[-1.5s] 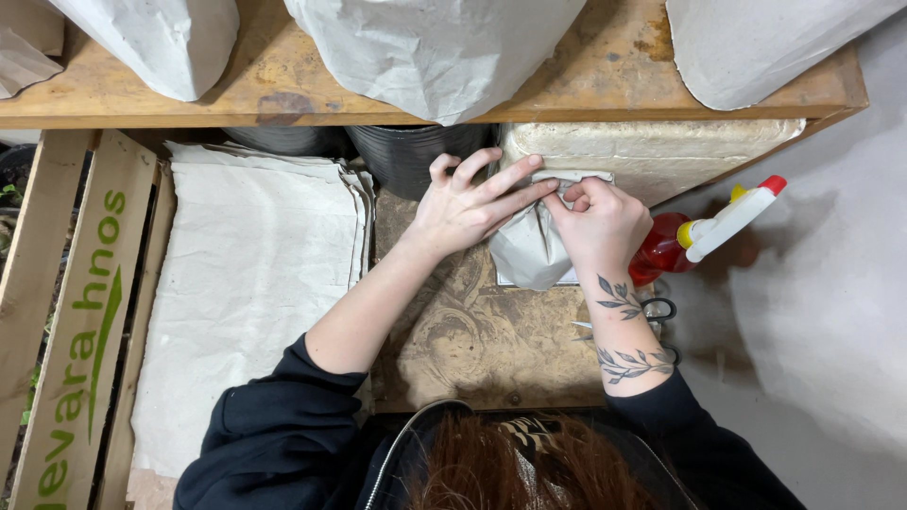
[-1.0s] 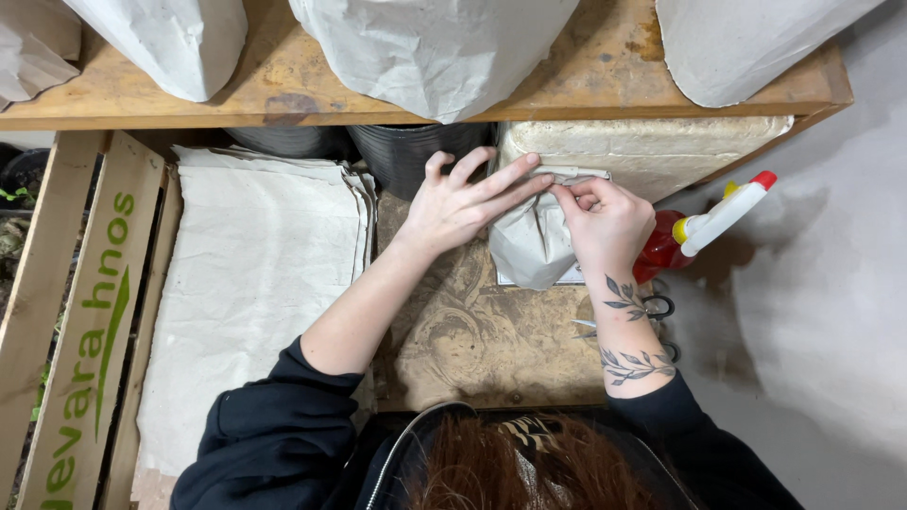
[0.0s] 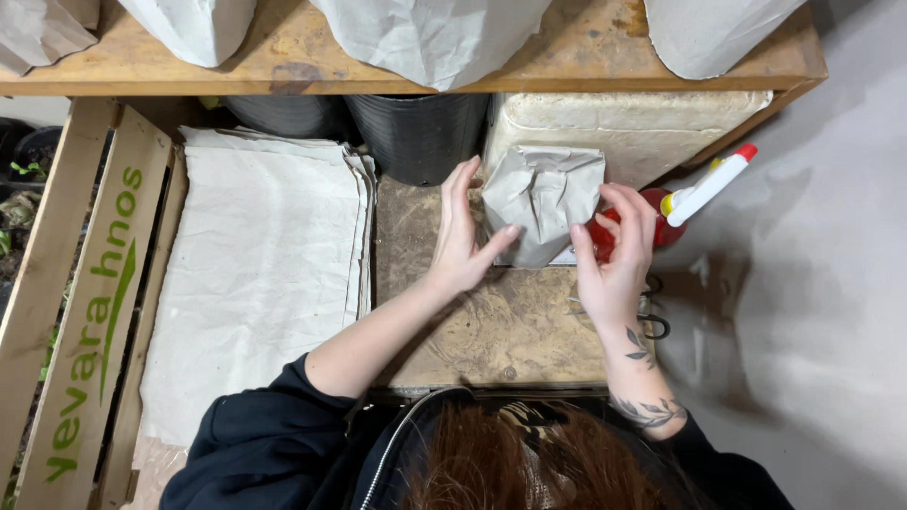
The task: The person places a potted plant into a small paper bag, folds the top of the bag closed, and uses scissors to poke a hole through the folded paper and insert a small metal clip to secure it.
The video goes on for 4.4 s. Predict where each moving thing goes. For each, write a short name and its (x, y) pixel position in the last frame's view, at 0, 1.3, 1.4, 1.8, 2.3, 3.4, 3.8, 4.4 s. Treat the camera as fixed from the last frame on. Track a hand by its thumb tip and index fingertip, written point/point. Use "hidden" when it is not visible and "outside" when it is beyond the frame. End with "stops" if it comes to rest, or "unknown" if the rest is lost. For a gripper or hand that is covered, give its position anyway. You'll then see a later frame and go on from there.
paper-wrapped plant package: (543, 203) (529, 203) (520, 209) (411, 274) outside outside outside outside
left hand: (517, 227)/(488, 165) (520, 256)/(485, 186) (513, 263)/(480, 193) (428, 329)/(393, 258) outside outside outside outside
right hand: (571, 224)/(600, 191) (526, 259)/(549, 202) (522, 266)/(544, 208) (439, 336)/(466, 277) outside/(127, 468) outside outside outside

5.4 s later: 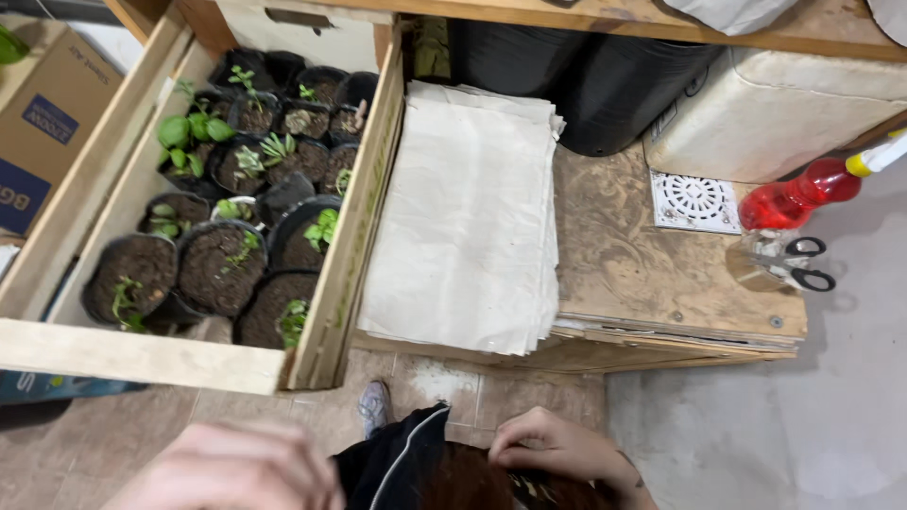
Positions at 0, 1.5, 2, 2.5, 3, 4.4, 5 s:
sheet of wrapping paper: (468, 220) (533, 240) (561, 213) (507, 209) (490, 183) (486, 192) (486, 192)
left hand: (348, 495)/outside (480, 267)/(490, 258) (424, 251)/(421, 254) (404, 254)/(404, 256) (412, 233)/(387, 212) (461, 419)/(456, 429) outside
right hand: (501, 459)/(496, 469) (638, 330)/(625, 300) (683, 262)/(688, 220) (610, 216)/(610, 211) (587, 201)/(584, 186) (577, 460)/(574, 456) outside

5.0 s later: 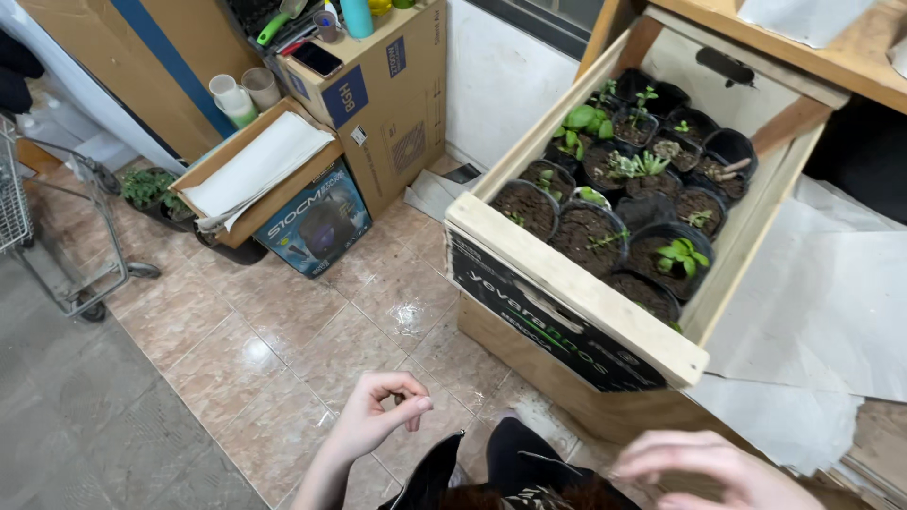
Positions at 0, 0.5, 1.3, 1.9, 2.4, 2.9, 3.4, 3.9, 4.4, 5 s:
cactus in black pot: hidden hidden outside outside outside outside (540, 124) outside outside outside
left hand: (435, 401)/(430, 412) (365, 249)/(389, 279) outside outside outside outside (500, 247)/(548, 164) outside/(766, 477) outside outside
right hand: (658, 501)/(621, 482) (714, 415)/(690, 401) (628, 435)/(665, 418) unknown

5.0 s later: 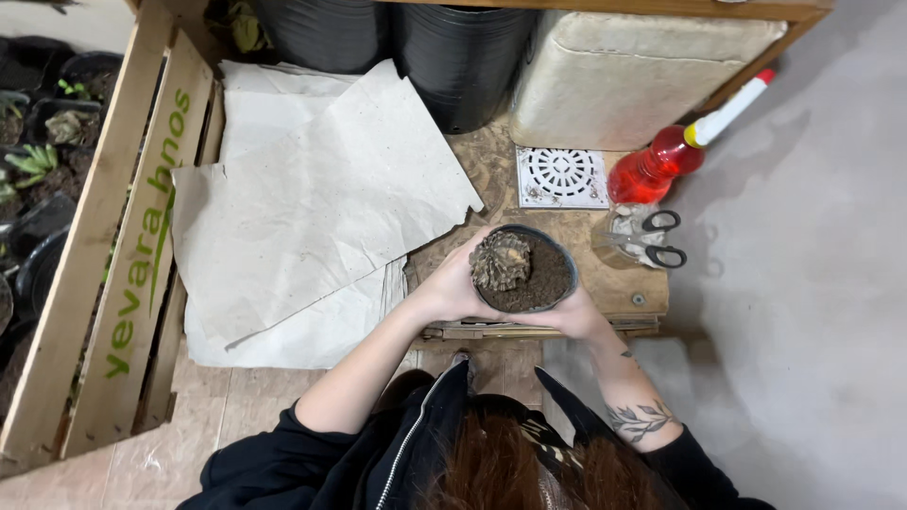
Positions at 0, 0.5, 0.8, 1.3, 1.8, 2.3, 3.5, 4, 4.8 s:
cactus in black pot: (522, 272) (511, 244) (514, 239) (514, 235) (517, 233) (518, 234) (512, 237) stops
left hand: (512, 320)/(517, 225) (521, 286)/(495, 203) (521, 295)/(493, 202) (498, 272)/(480, 204) (498, 271)/(476, 200) (504, 264)/(492, 199) (499, 288)/(484, 208) (501, 293)/(481, 211) (485, 328)/(473, 315)
right hand: (522, 319)/(522, 257) (518, 285)/(523, 231) (530, 280)/(543, 215) (527, 260)/(522, 220) (523, 258)/(527, 223) (525, 260)/(533, 230) (532, 277)/(537, 220) (526, 280)/(530, 224) (539, 233)/(543, 226)

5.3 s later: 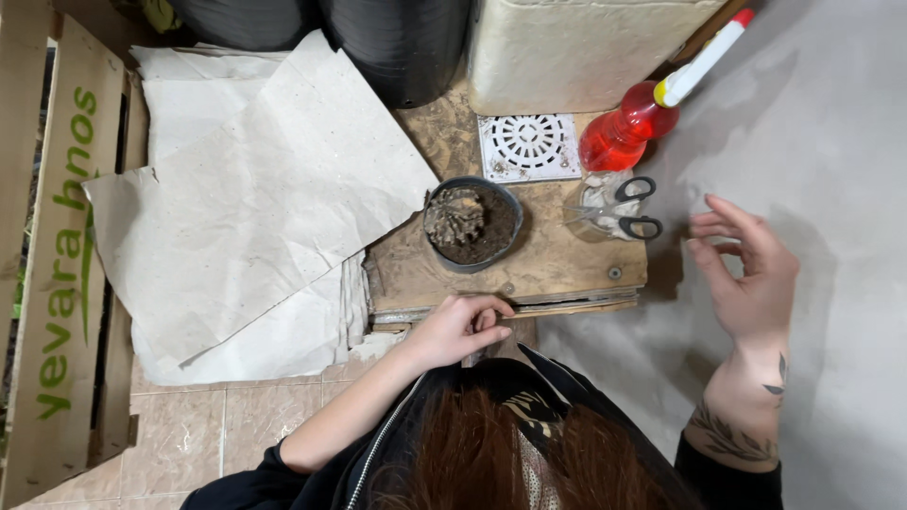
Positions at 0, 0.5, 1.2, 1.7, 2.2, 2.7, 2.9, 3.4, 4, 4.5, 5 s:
sheet of wrapping paper: (262, 205) (262, 205) (262, 205) (262, 205) (262, 205) (262, 205) (262, 205) (262, 205) (262, 205) (291, 191) (303, 180)
black-handled scissors: (619, 210) (619, 209) (637, 203) (625, 207) (627, 207) (631, 212) (635, 211) (630, 211) (625, 205) stops
clear tape roll stuffed with paper: (599, 208) (599, 208) (613, 208) (618, 212) (619, 213) (620, 213) (622, 212) (611, 210) (611, 210) hidden hidden
left hand: (510, 326)/(512, 316) (565, 262)/(558, 223) (568, 227)/(566, 215) (577, 236)/(575, 233) (577, 249)/(575, 245) (583, 268)/(576, 234) (582, 287)/(559, 233) (537, 353)/(540, 328) (421, 361)/(431, 339) (169, 281)/(105, 278) (187, 294)/(119, 283)
right hand: (689, 232)/(697, 200) (649, 228)/(633, 180) (618, 234)/(646, 175) (600, 235)/(629, 178) (597, 235)/(636, 178) (598, 235)/(639, 181) (605, 236)/(646, 176) (631, 241)/(643, 173) (681, 202)/(705, 172) (435, 129)/(438, 105) (419, 137)/(409, 124)

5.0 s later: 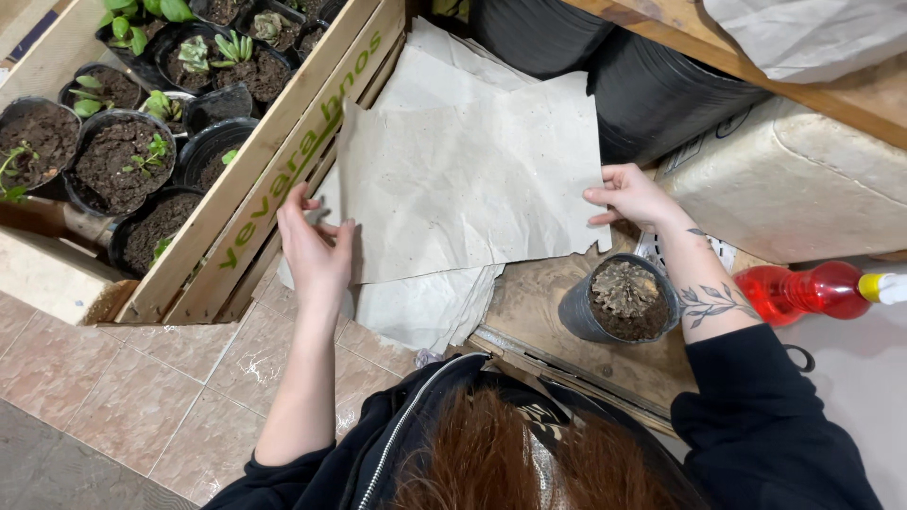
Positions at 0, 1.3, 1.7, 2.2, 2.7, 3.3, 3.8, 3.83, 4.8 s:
sheet of wrapping paper: (468, 181) (692, 262) (709, 269) (711, 286) (711, 304) (712, 303) (714, 306) (715, 306) (691, 277)
left hand: (349, 227)/(310, 191) (506, 300)/(503, 296) (502, 319)/(488, 317) (510, 360)/(494, 357) (575, 385)/(567, 382) (602, 354)/(602, 360) (596, 351)/(624, 336) (595, 352)/(623, 336) (562, 370)/(583, 349)
right hand: (585, 198)/(579, 182) (663, 383)/(663, 393) (636, 393)/(657, 397) (608, 397)/(622, 402) (613, 402)/(627, 412) (621, 407)/(632, 420) (628, 409)/(638, 422) (628, 408)/(638, 422) (569, 359)/(574, 369)

